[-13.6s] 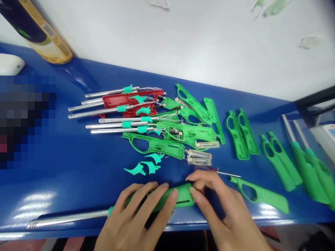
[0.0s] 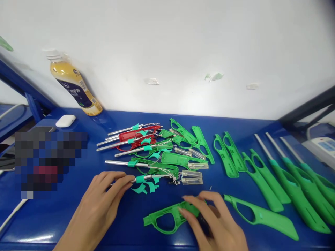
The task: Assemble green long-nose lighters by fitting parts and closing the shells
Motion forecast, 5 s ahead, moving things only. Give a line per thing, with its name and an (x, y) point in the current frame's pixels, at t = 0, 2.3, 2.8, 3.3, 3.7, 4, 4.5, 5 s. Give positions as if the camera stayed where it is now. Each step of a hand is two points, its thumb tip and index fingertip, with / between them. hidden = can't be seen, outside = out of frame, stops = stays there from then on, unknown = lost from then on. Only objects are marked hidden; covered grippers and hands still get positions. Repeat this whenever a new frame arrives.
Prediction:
metal nozzle tube with teal collar and wires: (142, 178) (143, 222) (141, 227) (138, 232) (134, 228) (132, 228) (129, 227) (129, 230)
dark-handled small screwdriver: hidden (212, 235) (213, 235) (214, 235) (206, 227) (206, 228) (208, 233) (204, 227)
left hand: (129, 185)/(134, 179) (130, 229)/(144, 213) unknown

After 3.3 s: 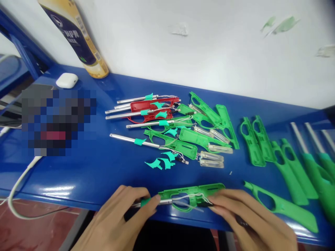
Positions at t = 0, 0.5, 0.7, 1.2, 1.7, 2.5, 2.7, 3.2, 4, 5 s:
open green lighter shell half: (194, 196) (193, 196) (193, 197) (193, 197) (191, 197) (187, 193) (187, 194) (190, 193) (188, 193) (187, 192)
metal nozzle tube with teal collar and wires: (152, 202) (147, 198) (145, 197) (142, 196) (142, 199) (144, 191) stops
teal plastic trigger: (154, 164) (154, 164) (154, 164) (154, 164) (154, 164) (154, 164) (154, 164) (154, 164) (155, 164) (180, 194)
dark-handled small screwdriver: (238, 219) (226, 209) (224, 209) (225, 213) (222, 208) (225, 209) (224, 208) (231, 218) (222, 208) (223, 208)
left hand: (125, 211)/(157, 201) (130, 205)/(155, 193) (136, 205)/(156, 192) (136, 197)/(158, 193) (136, 202)/(158, 193) (138, 194)/(158, 186) (153, 197)/(166, 187) (170, 197)/(180, 195) (163, 184)/(172, 174) (160, 201)/(183, 199)
right hand: (220, 212)/(211, 203) (210, 203)/(204, 197) (210, 204)/(202, 198) (211, 207)/(203, 201) (208, 203)/(204, 199) (209, 201)/(205, 200) (209, 200)/(205, 197) (211, 206)/(208, 204) (210, 202)/(203, 197) (207, 199)/(203, 195)

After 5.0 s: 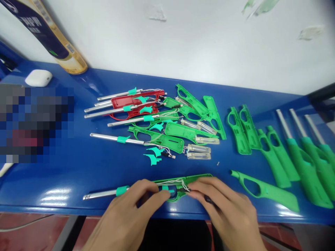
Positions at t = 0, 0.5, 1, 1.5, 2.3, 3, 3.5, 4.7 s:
teal plastic trigger: (166, 190) (169, 189) (174, 191) (177, 190) (176, 188) stops
left hand: (144, 199)/(168, 195) (138, 203)/(163, 184) (150, 194)/(168, 187) (154, 191)/(170, 187) (156, 188)/(168, 183) (155, 186)/(169, 183) stops
right hand: (193, 192)/(189, 188) (193, 193)/(188, 188) (196, 190)/(190, 189) (197, 190)/(190, 190) (198, 191)/(191, 191) (199, 190)/(190, 191) (196, 192)/(191, 189) (202, 184)/(187, 178)

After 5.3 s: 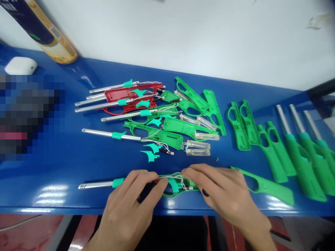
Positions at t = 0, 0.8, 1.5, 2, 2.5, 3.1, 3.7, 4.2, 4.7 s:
dark-handled small screwdriver: (205, 193) (201, 199) (222, 200) (217, 209) (214, 208) (221, 207) (212, 205) hidden hidden
left hand: (147, 184)/(165, 181) (146, 185)/(165, 182) (149, 184)/(165, 181) (163, 190)/(172, 183) (166, 189)/(171, 181) (166, 191)/(169, 180) (164, 189)/(172, 183) (167, 189)/(172, 181) (165, 193)/(172, 186)
right hand: (201, 177)/(185, 173) (190, 178)/(179, 178) (195, 181)/(188, 170) (203, 189)/(190, 188) (205, 188)/(192, 187) (197, 186)/(190, 193) (204, 188)/(189, 191) (201, 191)/(187, 187) (193, 197)/(185, 185)

